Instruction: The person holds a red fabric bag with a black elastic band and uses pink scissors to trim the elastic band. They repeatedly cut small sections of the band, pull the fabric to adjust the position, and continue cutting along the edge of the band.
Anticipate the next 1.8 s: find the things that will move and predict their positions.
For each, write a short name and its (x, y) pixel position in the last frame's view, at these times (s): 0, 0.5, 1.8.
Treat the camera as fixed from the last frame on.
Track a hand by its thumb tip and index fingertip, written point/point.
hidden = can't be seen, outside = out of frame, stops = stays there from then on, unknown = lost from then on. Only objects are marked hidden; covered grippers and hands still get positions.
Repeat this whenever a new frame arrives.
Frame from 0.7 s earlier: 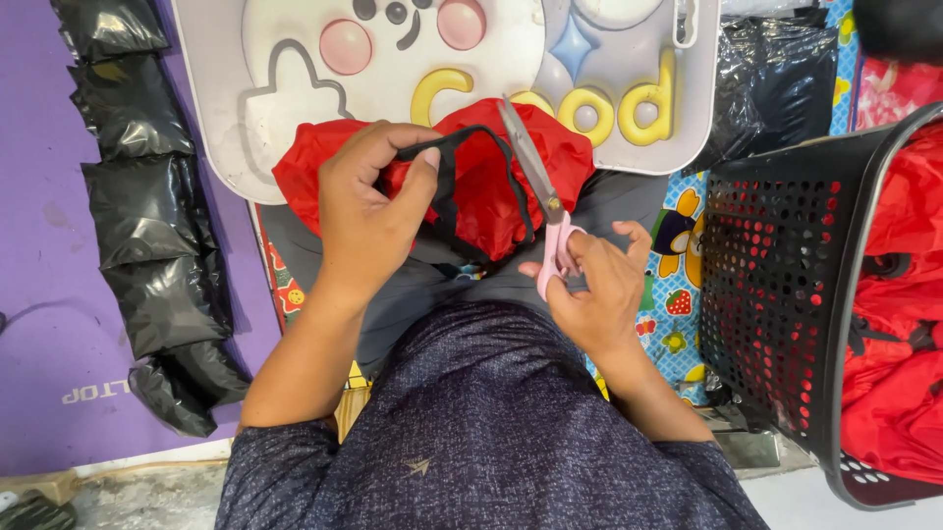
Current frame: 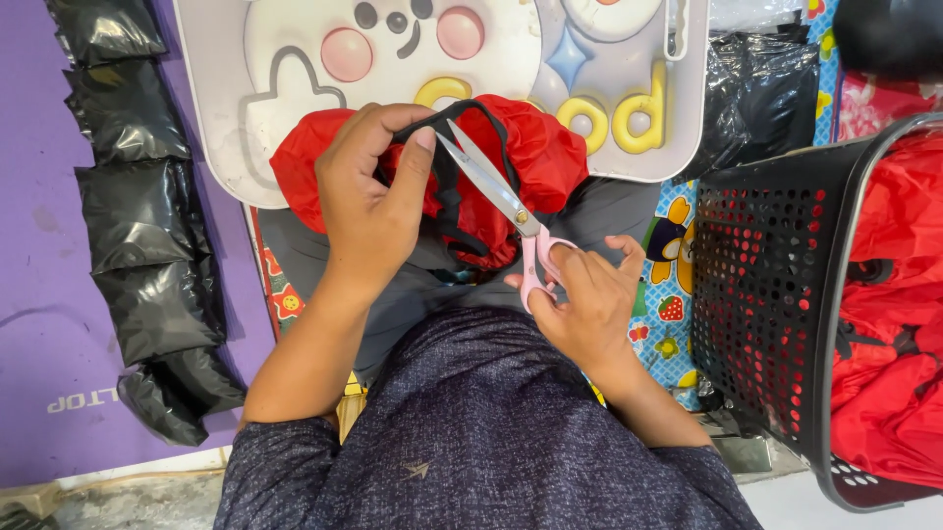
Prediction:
pink-handled scissors: (523, 219) (522, 207) (538, 194)
right hand: (537, 268)/(539, 253) (541, 255)/(545, 240) (519, 252)/(544, 237)

